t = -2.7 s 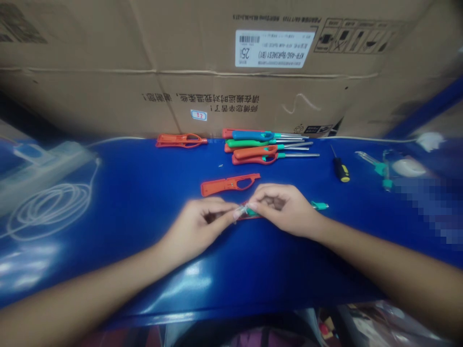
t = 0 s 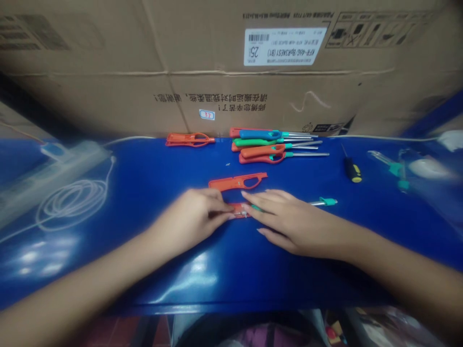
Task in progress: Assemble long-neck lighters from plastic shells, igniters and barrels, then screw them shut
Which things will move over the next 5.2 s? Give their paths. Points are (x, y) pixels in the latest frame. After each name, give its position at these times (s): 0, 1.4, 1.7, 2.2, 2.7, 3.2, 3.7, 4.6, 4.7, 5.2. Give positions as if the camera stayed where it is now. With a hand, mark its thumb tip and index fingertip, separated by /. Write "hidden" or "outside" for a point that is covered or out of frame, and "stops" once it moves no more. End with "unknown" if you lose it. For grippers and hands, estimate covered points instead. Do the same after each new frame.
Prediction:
orange plastic shell cover: (237, 182) (237, 182) (237, 182) (237, 182) (243, 185) (248, 188) (246, 200) (245, 204) (246, 200) (245, 197)
orange lighter body with metal barrel: (245, 210) (253, 206) (253, 206) (253, 206) (255, 207) (254, 208) (251, 210) (251, 208) (251, 203) (251, 198)
left hand: (235, 216)/(239, 214) (237, 219)/(253, 213) (237, 219)/(253, 214) (237, 217)/(253, 212) (237, 216)/(253, 212) (232, 201)/(244, 182) (235, 211)/(238, 198) (225, 214)/(234, 198) (229, 210)/(236, 196) (236, 210)/(239, 196)
right hand: (262, 231)/(243, 211) (264, 213)/(265, 214) (267, 208)/(264, 211) (266, 211)/(262, 212) (274, 192)/(262, 188) (271, 180)/(272, 183) (261, 210)/(256, 196) (261, 211)/(253, 195) (262, 208)/(255, 196) (271, 196)/(271, 195)

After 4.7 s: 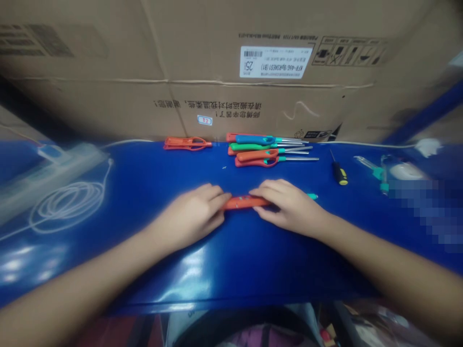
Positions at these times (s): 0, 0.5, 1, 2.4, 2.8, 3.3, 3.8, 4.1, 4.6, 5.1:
orange plastic shell cover: (241, 201) (241, 198) (235, 201) (232, 191) (226, 184) (231, 197) (232, 199) (239, 199) (245, 198) (245, 198)
orange lighter body with metal barrel: (246, 204) (246, 199) (241, 202) (240, 191) (234, 183) (238, 196) (239, 198) (246, 199) (253, 199) (253, 199)
black and yellow screwdriver: (339, 172) (339, 172) (339, 172) (339, 172) (339, 172) (339, 172) (339, 172) (339, 172) (338, 164) (337, 156)
left hand: (225, 211)/(232, 198) (232, 210)/(234, 198) (231, 192)/(232, 206) (225, 199)/(232, 189) (223, 191)/(224, 182) (233, 206)/(234, 200) (232, 209)/(236, 200) (232, 208)/(236, 189) (226, 204)/(233, 189) (226, 207)/(235, 193)
right hand: (256, 209)/(250, 198) (264, 197)/(265, 197) (254, 214)/(246, 191) (265, 189)/(260, 174) (291, 171)/(290, 175) (263, 193)/(260, 193) (266, 195)/(264, 192) (268, 196)/(274, 194) (300, 172)/(315, 179) (328, 155)/(338, 148)

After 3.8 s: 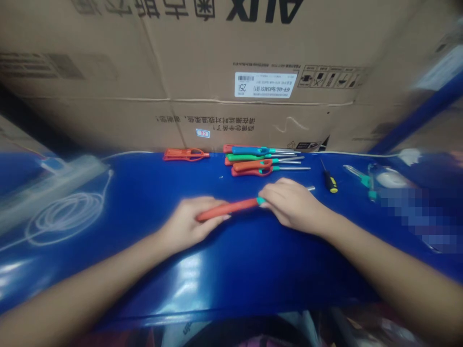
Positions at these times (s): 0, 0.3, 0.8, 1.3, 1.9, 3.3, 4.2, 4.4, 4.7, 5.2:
orange plastic shell cover: (228, 208) (235, 208) (241, 207) (241, 207) (237, 212) (240, 211) (260, 217) stops
orange lighter body with metal barrel: (235, 207) (242, 208) (249, 207) (249, 207) (242, 213) (244, 212) (264, 216) stops
black and yellow screwdriver: (329, 180) (329, 180) (328, 173) (327, 166) (252, 196) (252, 194) (280, 180) (278, 183) (276, 185) (277, 188)
left hand: (229, 218)/(232, 208) (229, 217)/(233, 198) (223, 213)/(229, 198) (223, 215)/(232, 202) (230, 221)/(237, 208) (229, 221)/(237, 209) (240, 232)/(246, 214) (239, 221)/(241, 211) (237, 222)/(238, 220) (236, 228)/(241, 225)
right hand: (261, 203)/(259, 201) (263, 204)/(269, 202) (293, 181)/(307, 188) (318, 165)/(327, 158) (255, 201)/(247, 190) (256, 199)/(247, 188) (291, 162)/(287, 177) (288, 168)/(284, 180) (286, 170)/(280, 180) (285, 176)/(276, 182)

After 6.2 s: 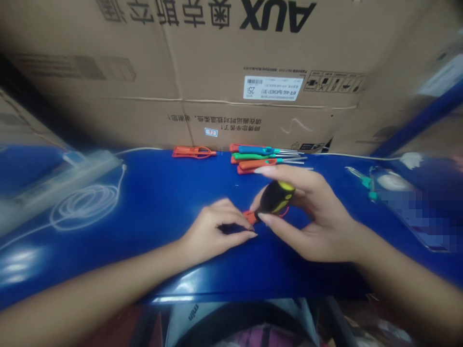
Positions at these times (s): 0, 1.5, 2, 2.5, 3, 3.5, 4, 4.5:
orange plastic shell cover: (252, 217) (261, 213) (273, 217) (288, 215) (283, 219) (287, 217) stops
orange lighter body with metal barrel: (252, 219) (261, 215) (276, 217) (292, 216) (284, 220) (290, 217) stops
black and yellow screwdriver: (273, 198) (270, 192) (276, 189) (291, 180) (300, 191) (291, 188) (300, 187) (290, 192)
left hand: (256, 237)/(254, 231) (249, 227)/(258, 212) (258, 233)/(267, 218) (276, 227)/(284, 215) (276, 230)/(282, 219) (276, 230)/(284, 218) (277, 231)/(285, 217) (276, 230)/(283, 221)
right hand: (269, 220)/(263, 170) (259, 208)/(257, 172) (280, 193)/(265, 170) (293, 174)/(278, 166) (283, 199)/(283, 183) (303, 187)/(271, 176) (286, 191)/(281, 177) (296, 191)/(269, 175)

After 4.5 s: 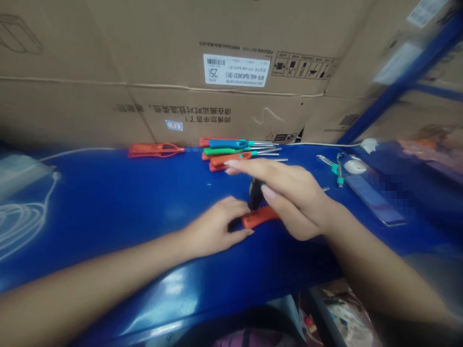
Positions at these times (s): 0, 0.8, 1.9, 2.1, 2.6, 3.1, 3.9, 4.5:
orange plastic shell cover: (261, 215) (254, 220) (260, 218) (262, 215) (259, 218) (261, 216) (251, 223) (264, 214)
orange lighter body with metal barrel: (263, 216) (254, 222) (263, 218) (264, 215) (261, 219) (263, 217) (251, 224) (266, 214)
right hand: (263, 192)/(230, 176) (247, 207)/(226, 186) (255, 206)/(243, 190) (261, 188)/(237, 175) (249, 202)/(241, 183) (262, 198)/(240, 184) (254, 208)/(235, 190) (268, 196)/(238, 181)

